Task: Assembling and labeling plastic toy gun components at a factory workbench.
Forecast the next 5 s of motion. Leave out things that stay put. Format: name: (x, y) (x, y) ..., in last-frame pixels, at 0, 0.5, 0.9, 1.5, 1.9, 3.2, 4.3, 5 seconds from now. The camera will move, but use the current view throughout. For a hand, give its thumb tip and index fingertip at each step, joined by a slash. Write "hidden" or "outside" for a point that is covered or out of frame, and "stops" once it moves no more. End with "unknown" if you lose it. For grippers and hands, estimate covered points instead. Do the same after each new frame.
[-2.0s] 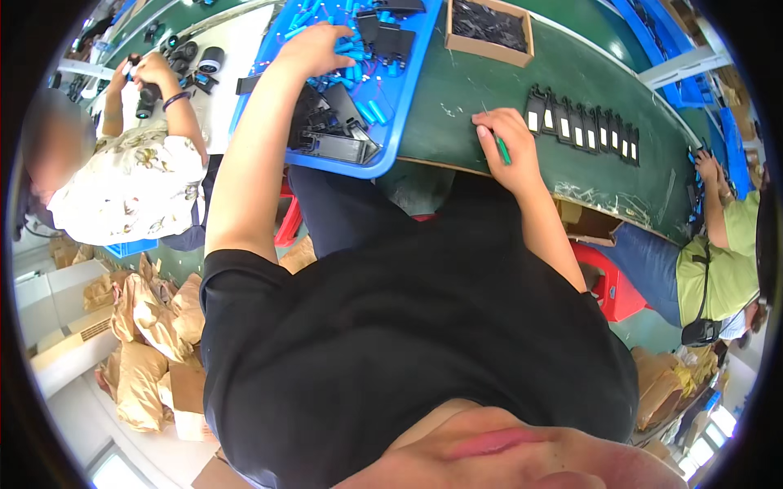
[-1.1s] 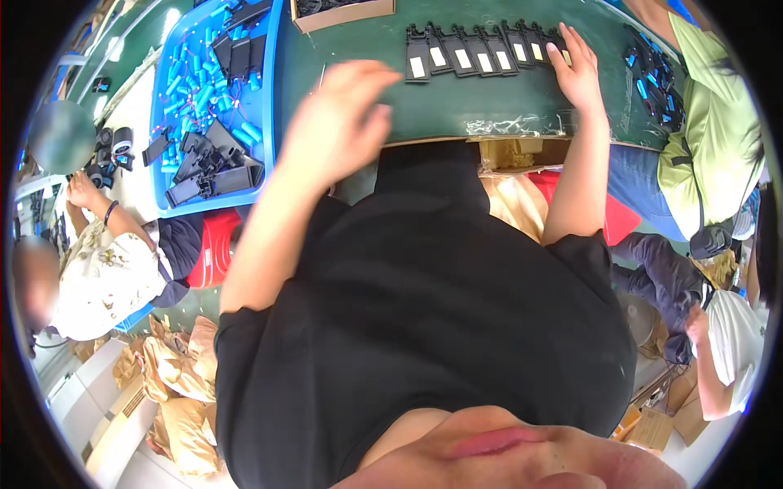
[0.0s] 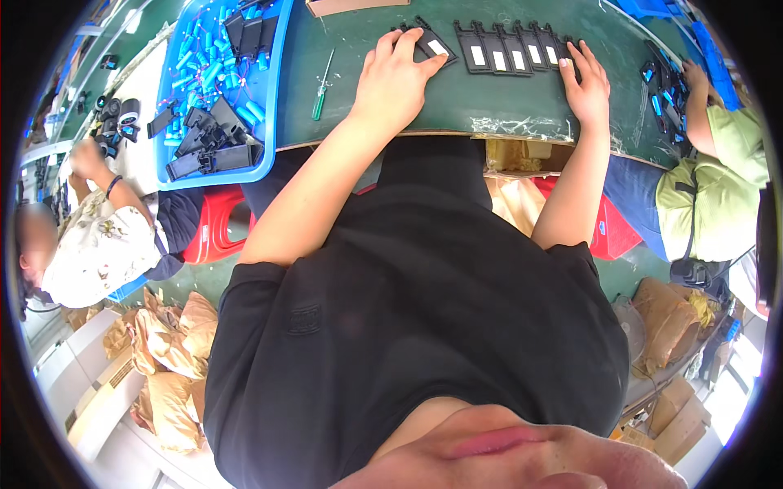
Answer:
black plastic plate with label: (407, 35) hidden hidden hidden hidden (357, 70) stops
black plastic plate with label: (436, 45) (434, 47) (429, 63) (416, 85) (409, 77) (383, 64) stops
black plastic plate with label: (475, 50) (475, 50) (475, 50) (439, 71) (406, 64) stops
black plastic plate with label: (564, 53) (560, 53) (550, 58) (548, 85) (543, 83) hidden (527, 81) (527, 81)
left hand: (413, 73)/(439, 54) (432, 56)/(411, 17) (422, 81)/(430, 41) (413, 110)/(419, 54) (411, 103)/(410, 51) (539, 85)/(542, 83) (457, 90)/(463, 82) (541, 88)/(550, 84)
right hand: (562, 61)/(570, 44) (555, 62)/(564, 43) (544, 69)/(556, 49) (556, 92)/(582, 65) (532, 94)/(552, 62) (546, 102)/(560, 53) (551, 102)/(546, 54) (539, 103)/(580, 48)

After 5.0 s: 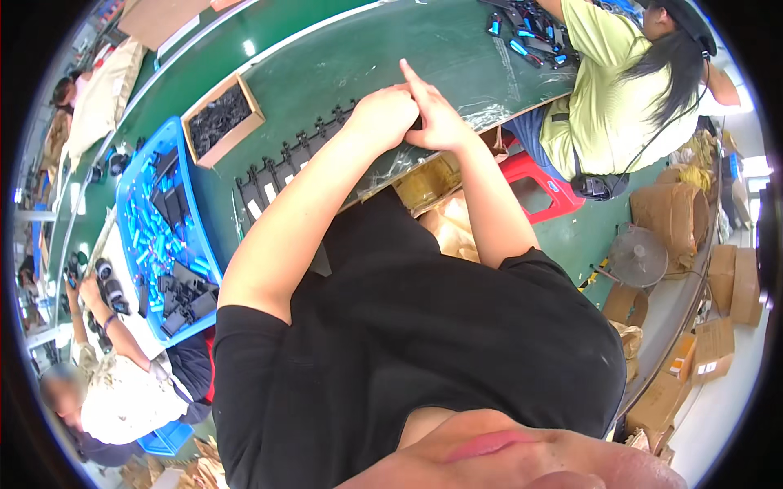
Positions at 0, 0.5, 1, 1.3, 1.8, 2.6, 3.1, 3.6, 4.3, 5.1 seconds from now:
small sticker backing paper: hidden hidden (381, 74) (294, 119) stops
left hand: (401, 117)/(408, 107) (395, 118)/(399, 111) (380, 79)/(379, 79) (339, 108)/(332, 91) (380, 131)/(378, 127) (383, 126)/(382, 125) (317, 98)/(318, 95) (355, 126)/(354, 126) (368, 137)/(371, 128) (333, 140)/(333, 138)
right hand: (408, 130)/(406, 60) (408, 130)/(404, 60) (414, 128)/(396, 68) (414, 125)/(384, 87) (395, 135)/(370, 83) (389, 138)/(367, 83) (392, 137)/(367, 85) (378, 136)/(350, 88) (376, 141)/(350, 83) (354, 155)/(324, 104)

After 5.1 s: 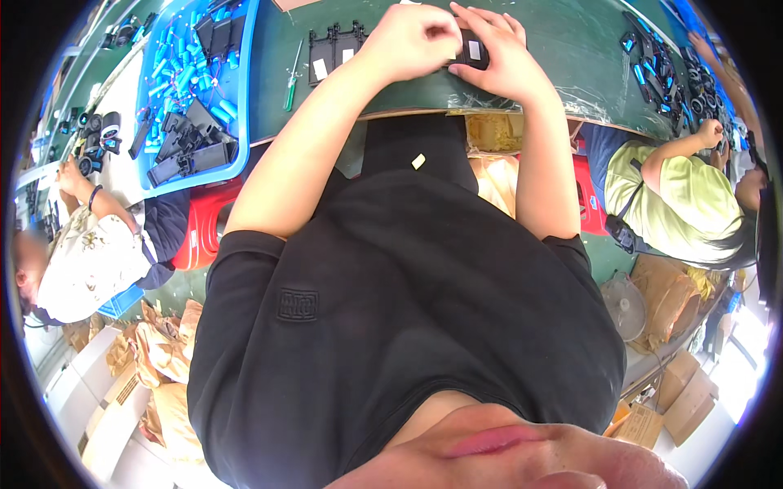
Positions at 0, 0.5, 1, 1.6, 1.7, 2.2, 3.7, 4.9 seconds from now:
left hand: (449, 43)/(449, 41) (446, 53)/(442, 48) (443, 56)/(441, 48) (372, 54)/(395, 34) (368, 58)/(394, 33) (389, 23)/(402, 26) (414, 59)/(409, 57) (410, 28)/(415, 19)
right hand: (461, 69)/(459, 5) (453, 66)/(458, 7) (454, 67)/(457, 9) (450, 64)/(443, 12) (447, 64)/(438, 11) (434, 68)/(427, 21) (429, 71)/(428, 25) (432, 62)/(431, 8)

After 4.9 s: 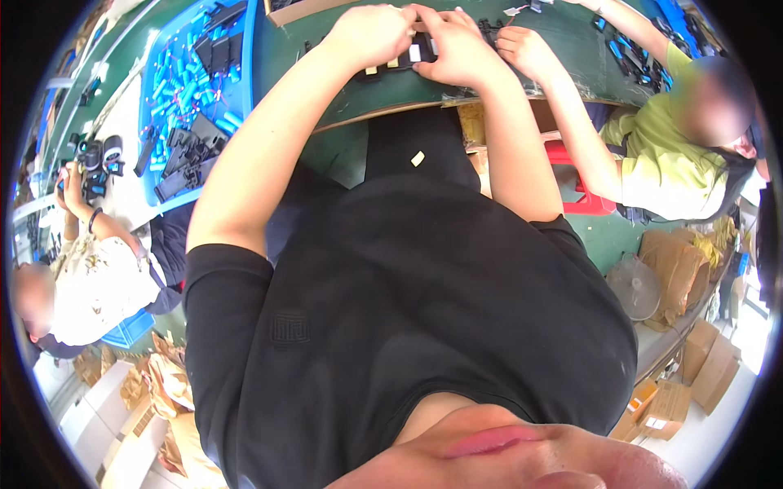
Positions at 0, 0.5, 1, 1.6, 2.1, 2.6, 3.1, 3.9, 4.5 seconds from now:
wad of yellow backing papers: hidden (341, 75) (332, 75) hidden hidden hidden hidden hidden (336, 44)
left hand: (397, 33)/(400, 25) (332, 56)/(345, 38) (322, 56)/(329, 53) (378, 58)/(380, 53) (387, 62)/(382, 59) (388, 68)/(383, 62) (387, 68)/(381, 64) (383, 66)/(383, 64) (329, 19)/(341, 24)
right hand: (421, 61)/(414, 12) (426, 70)/(418, 21) (395, 73)/(385, 22) (395, 70)/(384, 21) (395, 69)/(387, 26) (394, 71)/(389, 25) unknown

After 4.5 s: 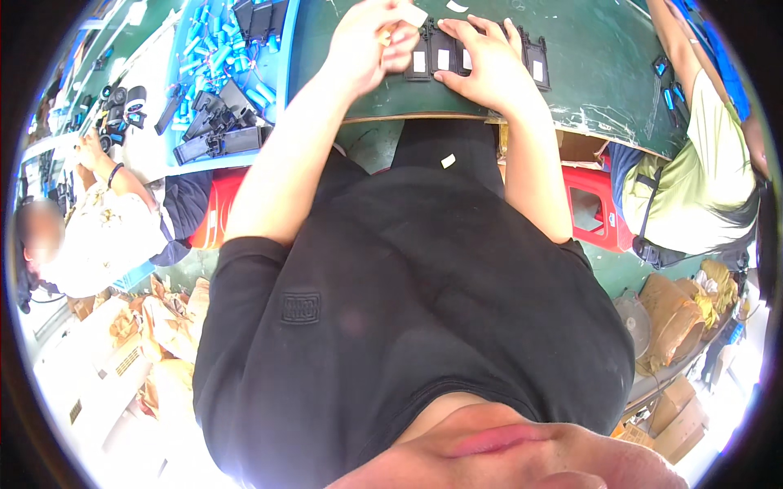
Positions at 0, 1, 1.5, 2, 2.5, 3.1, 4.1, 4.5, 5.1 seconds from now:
black plastic plate with label: hidden (376, 63) (376, 63) (376, 63) (376, 63) (376, 63) (376, 63) (376, 63) (371, 47)
black plastic plate with label: (418, 56) (418, 56) (418, 56) (418, 56) (418, 56) (418, 56) (441, 55) (536, 44) (555, 45)
wad of yellow backing papers: (387, 38) (408, 130) (415, 163) (378, 155) hidden hidden (356, 57) (367, 159) (353, 151)
left hand: (383, 9)/(396, 17) (451, 171)/(452, 152) (426, 151)/(435, 162) (394, 118)/(398, 145) (409, 74)/(409, 72) (403, 72)/(404, 69) (344, 41)/(353, 54) (375, 148)/(375, 151) (353, 134)/(361, 142)
right hand: (442, 71)/(442, 23) (473, 1)/(480, 2) (431, 156)/(426, 145) (435, 61)/(422, 30) (419, 77)/(416, 23) (423, 79)/(419, 23) (449, 77)/(440, 25) (547, 66)/(534, 19) (388, 69)/(377, 9)

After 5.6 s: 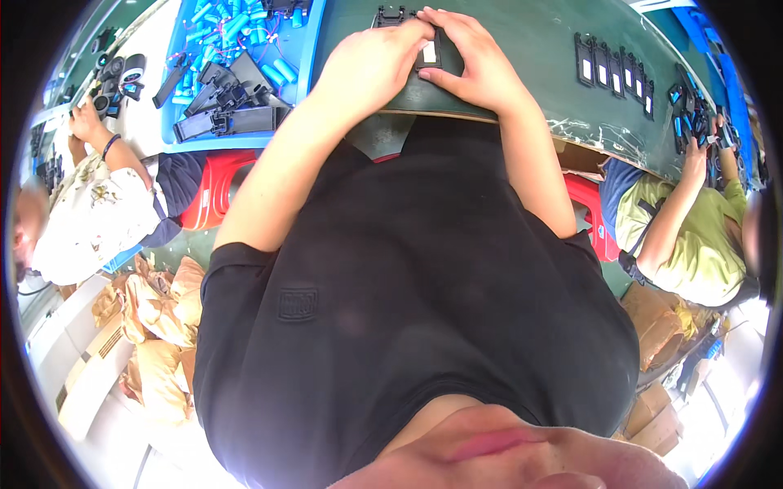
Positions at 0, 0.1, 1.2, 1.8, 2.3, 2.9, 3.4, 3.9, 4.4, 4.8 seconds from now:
black plastic plate with label: (388, 21) (388, 21) (388, 21) (393, 54) (407, 60) (443, 56) (563, 47) (563, 47) (563, 47) hidden
black plastic plate with label: (428, 45) (432, 43) (432, 45) (421, 54) (444, 47) (470, 41) (582, 48) (582, 48) (582, 48) hidden
wad of yellow backing papers: hidden hidden (365, 75) hidden hidden (370, 50) (547, 163) hidden hidden hidden
left hand: (422, 47)/(426, 33) (422, 53)/(421, 43) (321, 83)/(352, 64) (398, 49)/(398, 45) (386, 69)/(387, 60) (378, 37)/(379, 41) (550, 164)/(544, 170) (538, 157)/(548, 152) (316, 167)/(328, 167) (244, 165)/(252, 159)
right hand: (427, 68)/(427, 12) (428, 69)/(425, 14) (425, 76)/(426, 5) (399, 76)/(396, 14) (399, 77)/(396, 15) (448, 80)/(436, 24) (574, 79)/(586, 40) (541, 81)/(531, 59) outside outside

